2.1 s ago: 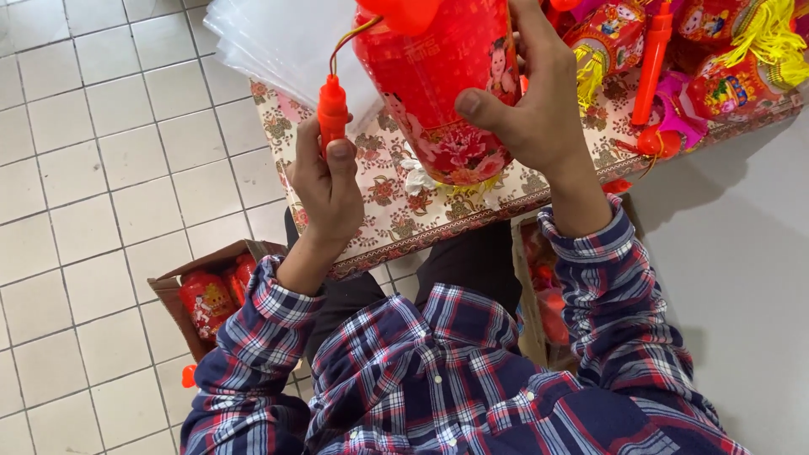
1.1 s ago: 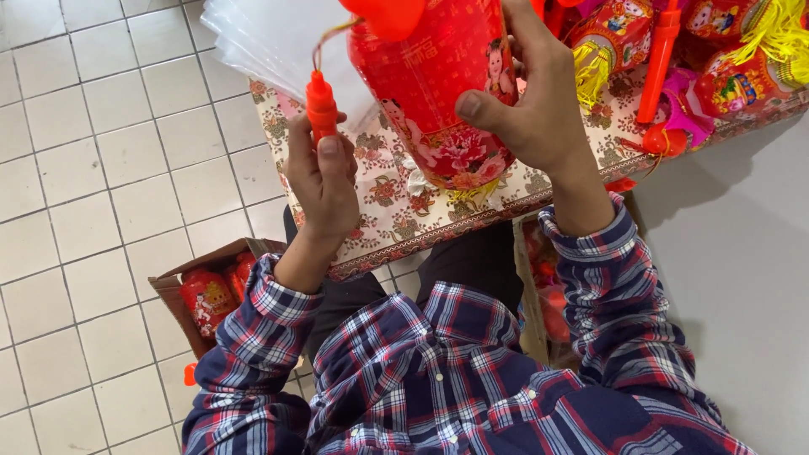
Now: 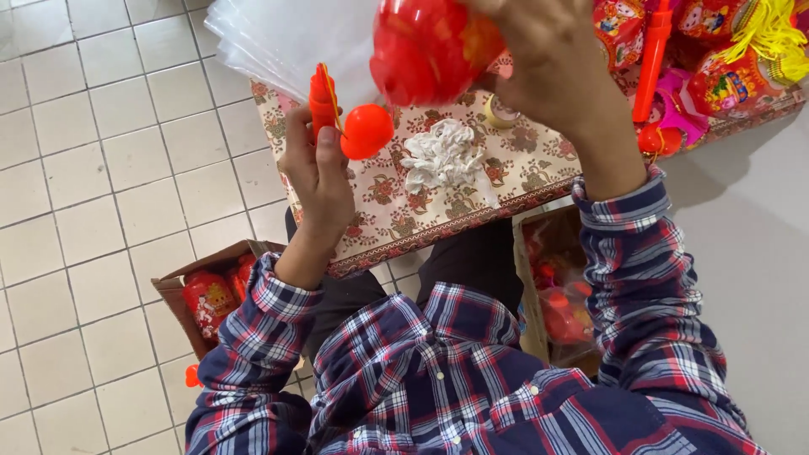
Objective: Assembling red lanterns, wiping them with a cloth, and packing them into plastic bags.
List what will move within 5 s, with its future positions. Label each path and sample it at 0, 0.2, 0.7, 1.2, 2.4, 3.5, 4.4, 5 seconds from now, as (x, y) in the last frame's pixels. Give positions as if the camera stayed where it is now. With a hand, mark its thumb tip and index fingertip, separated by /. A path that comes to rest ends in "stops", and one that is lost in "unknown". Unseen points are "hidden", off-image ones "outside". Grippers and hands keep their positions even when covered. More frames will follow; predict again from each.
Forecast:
red plastic lantern handle: (324, 107) (335, 108) (386, 162) (394, 168) (391, 169) (395, 167) (379, 165) (378, 167)
blue and white battery: hidden hidden hidden hidden hidden hidden (402, 160) (529, 109)
left hand: (324, 127)/(336, 116) (335, 126)/(341, 116) (401, 173)/(379, 152) (401, 175)/(391, 156) (411, 188)/(374, 160) (408, 175)/(388, 157) (393, 168)/(381, 147) (395, 171)/(382, 153)

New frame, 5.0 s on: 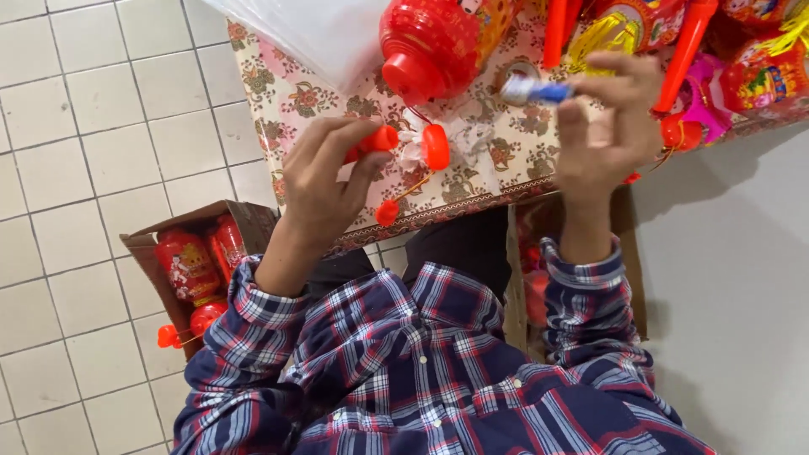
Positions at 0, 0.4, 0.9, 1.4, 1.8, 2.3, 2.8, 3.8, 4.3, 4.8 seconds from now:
red plastic lantern handle: (369, 144) (405, 151) (438, 113) (375, 134) (368, 149) (355, 155) (367, 166) (381, 172) (386, 171) (389, 173)
blue and white battery: (546, 92) (517, 77) stops
left hand: (389, 151)/(376, 128) (425, 150)/(414, 140) (477, 135)/(494, 151) (369, 144)/(378, 126) (368, 152)/(377, 123) (371, 162)/(364, 138) (379, 175)/(376, 154) (397, 192)/(381, 164) (399, 181)/(384, 157) (401, 183)/(375, 163)
right hand: (557, 104)/(560, 90) (521, 114)/(531, 89) (518, 160)/(488, 153) (520, 99)/(535, 84) (445, 176)/(444, 160) (399, 204)/(401, 200) (416, 158)/(411, 147) (412, 171)/(411, 158) (422, 165)/(421, 151) (430, 165)/(430, 151)

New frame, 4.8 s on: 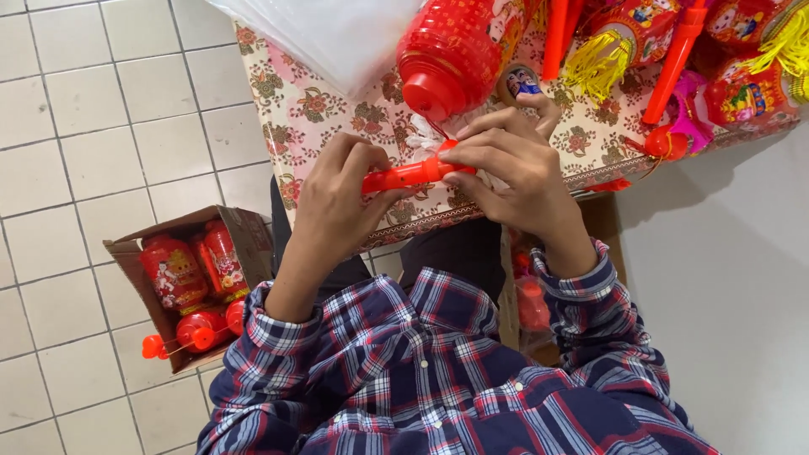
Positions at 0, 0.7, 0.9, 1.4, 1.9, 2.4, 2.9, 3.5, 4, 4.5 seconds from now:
red lantern with yellow tassel: (459, 47) (459, 47) (459, 47) (459, 47) (459, 47) (459, 47) (459, 47) (454, 35) (418, 73) (289, 77)
red plastic lantern handle: (401, 177) (406, 176) (414, 172) (416, 171) (420, 173) (417, 186) (417, 185) (348, 159) (297, 71) (196, 89)
left hand: (411, 187)/(385, 167) (411, 188)/(396, 164) (402, 184)/(395, 172) (412, 191)/(397, 161) (424, 198)/(402, 162) (415, 191)/(388, 180) (403, 177)/(391, 181) (357, 169)/(352, 147) (414, 153)/(311, 39) (239, 122)/(262, 69)
right hand: (444, 170)/(443, 155) (451, 167)/(454, 153) (459, 163)/(463, 147) (465, 162)/(467, 147) (472, 163)/(475, 145) (461, 178)/(462, 161) (442, 165)/(449, 163) (452, 99)/(448, 11) (403, 125)/outside (411, 156)/(422, 97)

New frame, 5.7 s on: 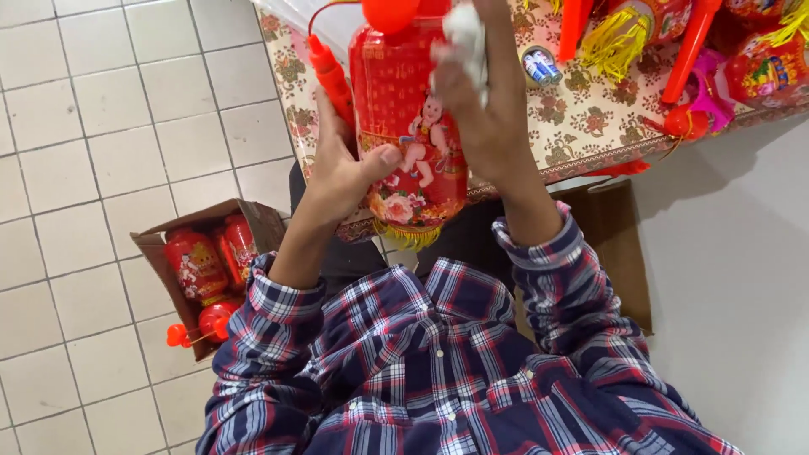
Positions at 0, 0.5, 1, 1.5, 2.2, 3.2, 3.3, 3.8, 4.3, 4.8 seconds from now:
red lantern with yellow tassel: (407, 124) (375, 104) (399, 108) (382, 111) (371, 111) (367, 86) (373, 95) (381, 110) (405, 101) (416, 121)
red plastic lantern handle: (332, 82) (294, 70) (317, 82) (301, 82) (290, 81) (295, 77) (303, 76) (310, 88) (329, 101) (339, 106)
crumpled white cloth: (463, 51) (408, 166) (463, 21) (430, 129) (406, 203) (403, 147) (427, 120) (432, 63) (409, 155) (465, 40)
left hand: (395, 146)/(352, 63) (333, 116)/(335, 72) (355, 129)/(339, 71) (332, 133)/(348, 88) (346, 133)/(378, 116) (313, 97)/(376, 80) (319, 100)/(377, 86) (331, 112)/(378, 105) (366, 137)/(379, 121) (378, 143)/(393, 123)
right hand: (442, 56)/outside (402, 202)/(355, 170) (439, 38)/outside (410, 138)/(385, 98) (403, 224)/(373, 206) (399, 177)/(365, 150) (426, 137)/(393, 90) (440, 65)/outside (399, 179)/(378, 126) (465, 41)/outside

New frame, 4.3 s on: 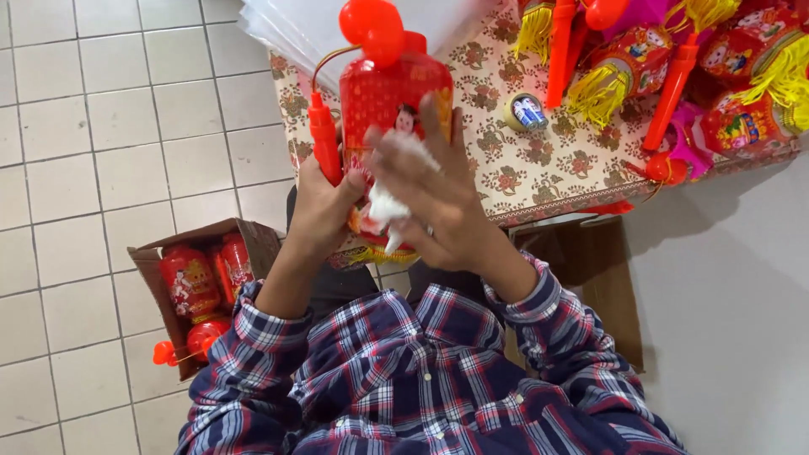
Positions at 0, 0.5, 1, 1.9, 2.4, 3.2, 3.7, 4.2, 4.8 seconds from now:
red lantern with yellow tassel: (396, 142) (406, 160) (367, 128) (365, 129) (383, 151) (414, 153) (364, 122) (412, 149) (427, 68)
red plastic lantern handle: (325, 139) (335, 143) (299, 118) (298, 131) (312, 142) (336, 160) (292, 136) (331, 146) (335, 57)
crumpled white cloth: (397, 192) (450, 95) (416, 220) (384, 163) (446, 150) (435, 167) (388, 154) (489, 102) hidden
left hand: (357, 174)/(372, 157) (369, 179)/(386, 159) (307, 142)/(361, 126) (333, 168)/(357, 129) (331, 192)/(369, 142) (362, 215)/(396, 160) (327, 176)/(356, 132) (343, 191)/(383, 158) (367, 68)/(386, 35)
right hand: (387, 213)/(369, 165) (450, 94)/(439, 32) (445, 226)/(389, 237) (384, 183)/(369, 132) (434, 146)/(451, 68) (435, 179)/(491, 74) (401, 171)/(412, 112) (463, 132)/(502, 79) (442, 119)/(473, 77)

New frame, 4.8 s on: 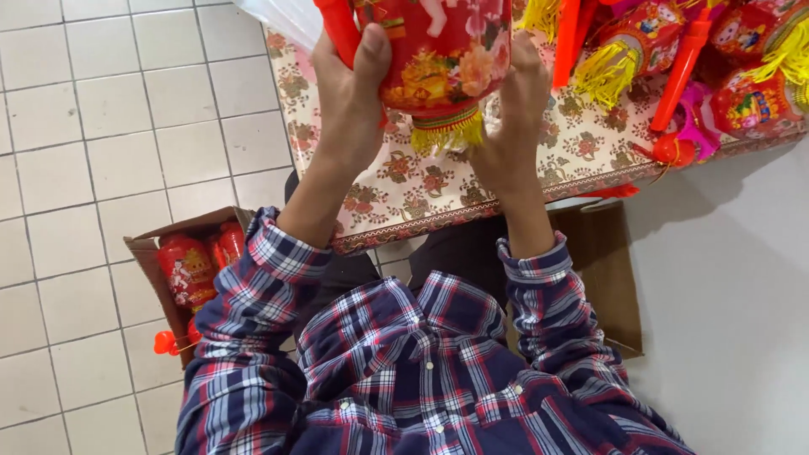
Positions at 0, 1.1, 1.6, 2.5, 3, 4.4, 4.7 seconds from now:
red lantern with yellow tassel: (436, 40) (410, 60) (377, 58) (406, 76) (302, 55) (302, 64) (297, 52)
red plastic lantern handle: (339, 28) (318, 47) (281, 51) (302, 55) (211, 56) (239, 80) (235, 75)
left hand: (374, 39)/(391, 6) (352, 61)/(342, 40) (308, 58)/(300, 22) (339, 87)/(343, 47) (251, 71)/(246, 34) (277, 82)/(269, 58) (271, 75)/(272, 54)
right hand: (448, 98)/(481, 53) (431, 156)/(440, 137) (424, 146)/(427, 145) (424, 164)/(431, 142) (422, 163)/(430, 171) unknown

